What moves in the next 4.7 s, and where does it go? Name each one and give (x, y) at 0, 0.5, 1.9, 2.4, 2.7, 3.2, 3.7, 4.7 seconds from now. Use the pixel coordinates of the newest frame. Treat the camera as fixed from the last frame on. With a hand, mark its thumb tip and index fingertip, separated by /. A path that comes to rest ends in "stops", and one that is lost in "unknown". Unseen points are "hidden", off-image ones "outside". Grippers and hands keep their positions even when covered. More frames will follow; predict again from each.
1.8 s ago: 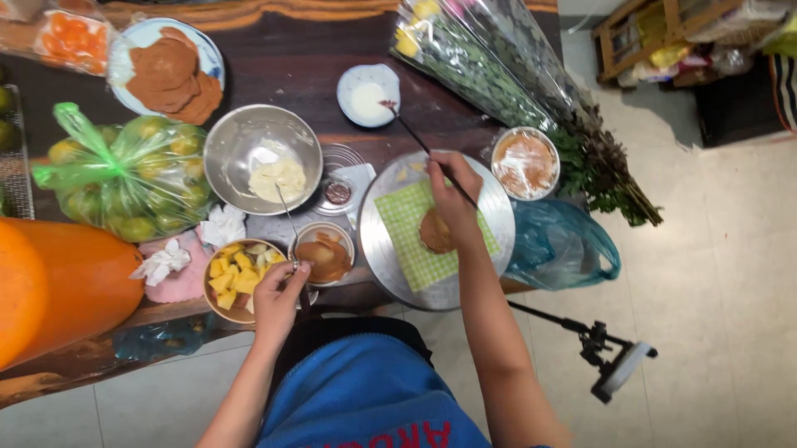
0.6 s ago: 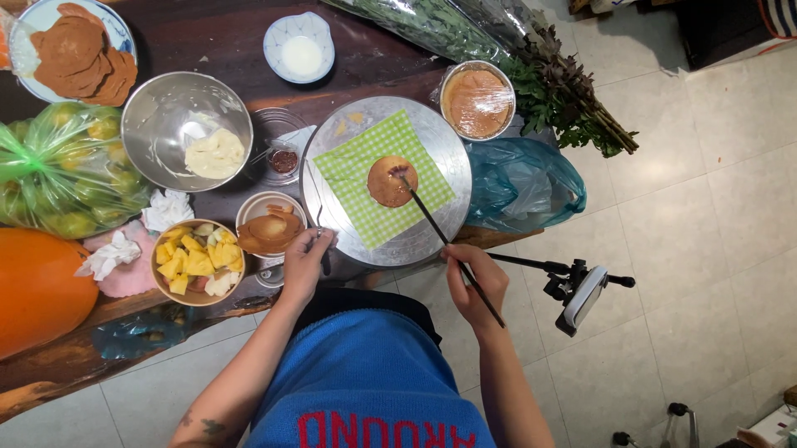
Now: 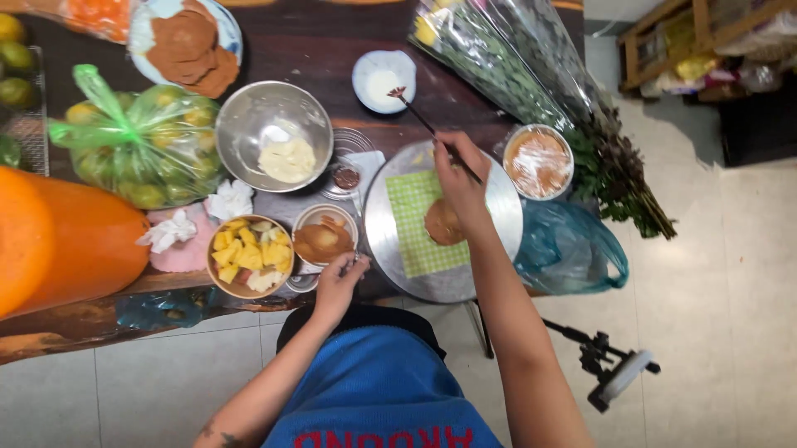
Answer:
long black-handled fan brush: (436, 136) (440, 113) (483, 287) (486, 297) (500, 316) (442, 143) (424, 109) (483, 310)
round metal cake turntable: (442, 221) (462, 232) (432, 221) (433, 226) (428, 224) (435, 222) (437, 223) (429, 220)
green checkered paper square: (436, 223) (461, 229) (432, 220) (433, 225) (429, 222) (434, 218) (438, 218) (431, 216)
small round cake layer: (447, 221) (466, 232) (438, 223) (439, 228) (434, 226) (440, 222) (441, 223) (432, 222)
left hand: (364, 261)/(367, 262) (362, 261)/(364, 259) (368, 262)/(370, 264) (366, 259)/(368, 260) (359, 250)/(361, 250) (352, 254)/(354, 255) (347, 255)/(347, 254) (349, 247)/(353, 248)
right hand: (443, 145)/(444, 139) (435, 115)/(437, 111) (492, 298)/(491, 289) (492, 305)/(491, 297) (504, 322)/(501, 315) (457, 157)/(450, 148) (429, 108)/(427, 106) (498, 324)/(490, 312)

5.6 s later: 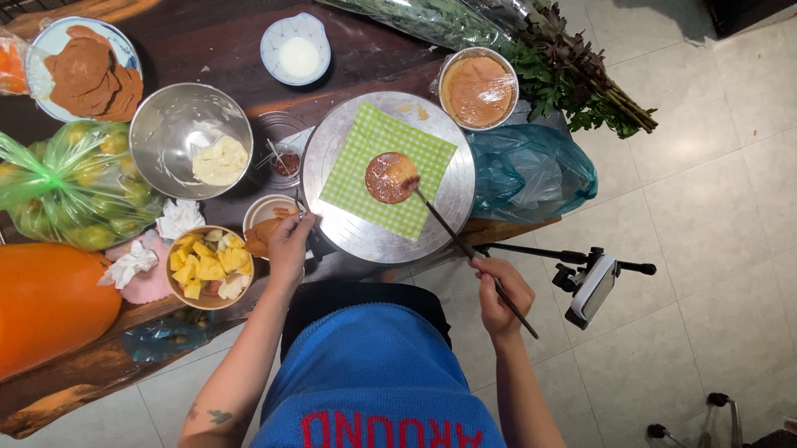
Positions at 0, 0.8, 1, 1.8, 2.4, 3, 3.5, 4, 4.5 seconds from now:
long black-handled fan brush: (472, 258) (460, 245) (472, 244) (477, 259) (466, 209) (342, 82) (450, 187) (400, 281) (401, 280)
offset palette knife with dark handle: (296, 199) (297, 198) (299, 198) (299, 200) (306, 202) (316, 213) (305, 209) (345, 209) (354, 211)
round metal cake turntable: (387, 177) (388, 178) (389, 179) (390, 180) (391, 180) (390, 185) (388, 186) (407, 187) (407, 187)
green checkered paper square: (389, 172) (388, 172) (390, 174) (390, 175) (392, 175) (390, 180) (390, 181) (408, 182) (408, 182)
small round cake layer: (391, 178) (390, 178) (392, 180) (391, 181) (393, 181) (391, 184) (392, 185) (408, 188) (408, 188)
left hand: (309, 218)/(316, 220) (309, 216)/(314, 218) (310, 216)/(316, 217) (311, 218)/(318, 218) (314, 219)/(320, 220) (327, 226)/(331, 231) (317, 223)/(323, 224) (386, 254)/(374, 257) (392, 252)/(372, 256)
right hand: (485, 272)/(475, 262) (473, 257)/(465, 246) (484, 258)/(476, 247) (503, 262)/(483, 258) (495, 214)/(478, 210) (342, 84)/(343, 80) (470, 197)/(463, 198) (433, 316)/(426, 298) (592, 344)/(603, 331)

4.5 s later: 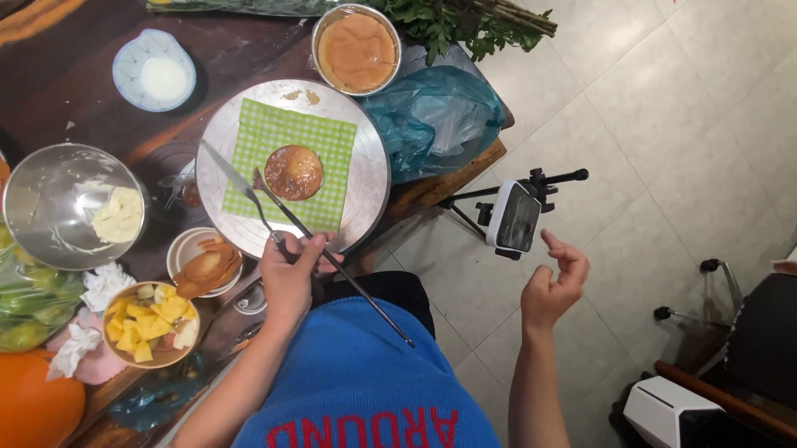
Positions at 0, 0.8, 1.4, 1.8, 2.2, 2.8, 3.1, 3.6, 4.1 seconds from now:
long black-handled fan brush: (333, 261) (366, 252) (374, 236) (400, 247) (409, 242) (375, 196) (224, 71) (245, 75) (396, 209)
offset palette knife with dark handle: (255, 205) (314, 192) (249, 220) (250, 220) (253, 221) (259, 216) (251, 224) (253, 224) (246, 231)
left hand: (314, 236)/(294, 245) (358, 231)/(337, 239) (294, 238)/(285, 251) (292, 236)/(282, 249) (293, 237)/(284, 250) (294, 232)/(286, 246) (289, 242)/(285, 255) (292, 244)/(283, 257) (283, 243)/(276, 256)
right hand: (552, 271)/(557, 256) (381, 299)/(393, 266) (397, 245)/(387, 242) (422, 253)/(411, 250) (427, 245)/(417, 244) (404, 205)/(394, 200) (230, 73)/(229, 67) (264, 86)/(259, 80) (428, 221)/(416, 210)

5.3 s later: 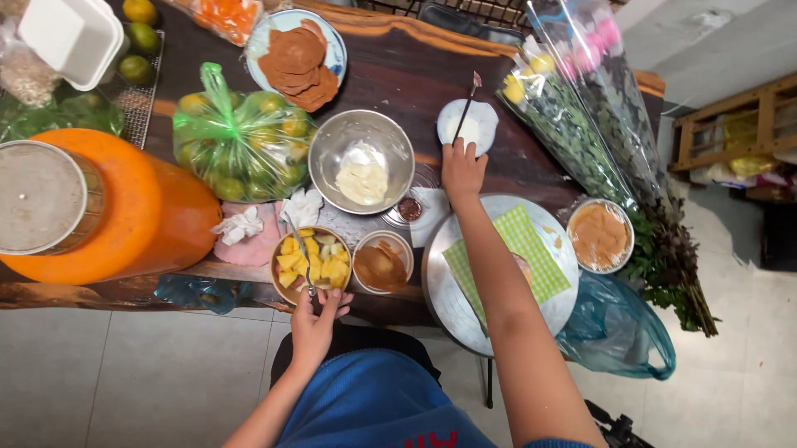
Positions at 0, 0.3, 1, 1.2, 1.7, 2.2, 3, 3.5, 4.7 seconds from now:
offset palette knife with dark handle: (306, 264) (322, 272) (388, 178) (395, 189) (392, 190) (385, 190) (539, 301) (545, 301) (555, 301)
steel mixing bowl of cream: (361, 162) (361, 162) (361, 162) (361, 156) (358, 134) (375, 150) (365, 146) (385, 171) (385, 171)
left hand: (334, 292)/(326, 301) (331, 274)/(333, 280) (335, 195)/(315, 182) (339, 194)/(326, 175) (329, 175)/(315, 142) (337, 184)/(325, 151) (322, 175)/(317, 154) (485, 281)/(479, 245) (498, 286)/(486, 258)
right hand: (449, 156)/(449, 149) (450, 166)/(451, 160) (414, 204)/(417, 193) (416, 202)/(419, 197) (416, 208)/(417, 201) (416, 218)/(414, 215) (553, 346)/(561, 338) (560, 335)/(569, 329) (568, 328)/(573, 322)

